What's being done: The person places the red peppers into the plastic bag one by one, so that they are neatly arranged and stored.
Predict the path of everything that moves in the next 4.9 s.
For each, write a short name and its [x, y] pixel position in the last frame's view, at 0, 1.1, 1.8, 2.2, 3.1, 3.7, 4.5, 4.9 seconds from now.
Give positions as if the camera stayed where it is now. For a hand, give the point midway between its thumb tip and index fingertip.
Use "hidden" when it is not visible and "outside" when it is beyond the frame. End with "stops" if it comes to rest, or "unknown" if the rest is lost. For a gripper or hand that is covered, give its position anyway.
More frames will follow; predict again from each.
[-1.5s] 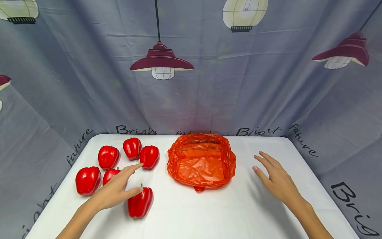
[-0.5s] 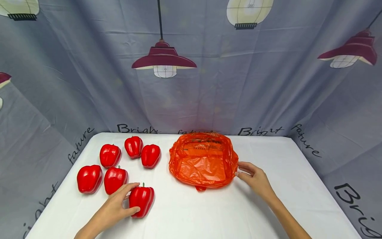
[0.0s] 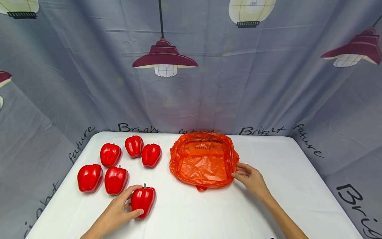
red bell pepper: [143, 202] [170, 179] [208, 151] [214, 148] [217, 145] stops
left hand: [148, 200] [172, 173] [211, 147] [219, 144] [220, 140] [208, 143] [158, 143] [154, 146]

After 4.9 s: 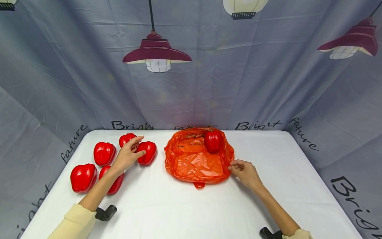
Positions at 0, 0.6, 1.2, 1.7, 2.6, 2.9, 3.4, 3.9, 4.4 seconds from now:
red bell pepper: [147, 153] [147, 153] [151, 154] [162, 141] [195, 140] stops
left hand: [149, 144] [152, 147] [157, 148] [168, 136] [202, 135] [203, 134] [203, 134] [202, 134] [196, 136]

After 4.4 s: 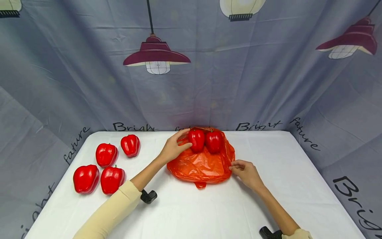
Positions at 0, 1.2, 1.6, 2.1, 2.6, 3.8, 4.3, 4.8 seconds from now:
red bell pepper: [112, 180] [112, 180] [112, 180] [112, 180] [113, 180] [116, 180] [121, 176] [137, 158]
left hand: [196, 137] [133, 152] [119, 164] [112, 172] [113, 177] [120, 176] [127, 171] [140, 154]

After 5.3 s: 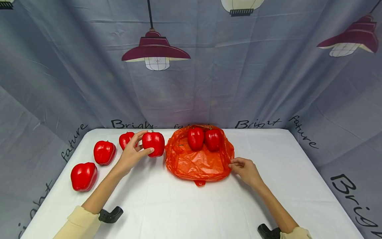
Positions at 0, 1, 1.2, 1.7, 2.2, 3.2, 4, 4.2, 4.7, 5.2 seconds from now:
red bell pepper: [153, 144] [176, 137] [178, 137] [179, 138] stops
left hand: [155, 140] [180, 133] [181, 133] [183, 133] [183, 134] [185, 135] [179, 132] [172, 133] [137, 137] [99, 151]

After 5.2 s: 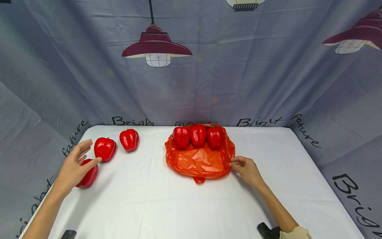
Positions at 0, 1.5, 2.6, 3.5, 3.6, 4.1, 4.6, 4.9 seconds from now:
red bell pepper: [88, 175] [88, 175] [85, 174] [89, 171] [92, 169] [122, 160] [158, 154] [173, 153]
left hand: [100, 148] [78, 171] [83, 169] [89, 165] [92, 163] [123, 155] [160, 149] [177, 149]

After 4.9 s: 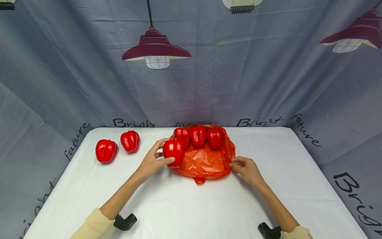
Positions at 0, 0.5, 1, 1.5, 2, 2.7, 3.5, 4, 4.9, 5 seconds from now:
red bell pepper: [173, 153] [193, 155] [207, 159] [215, 160] [217, 159] stops
left hand: [177, 149] [196, 151] [212, 154] [220, 155] [222, 155] [223, 153] [209, 153] [174, 138] [112, 137] [110, 139]

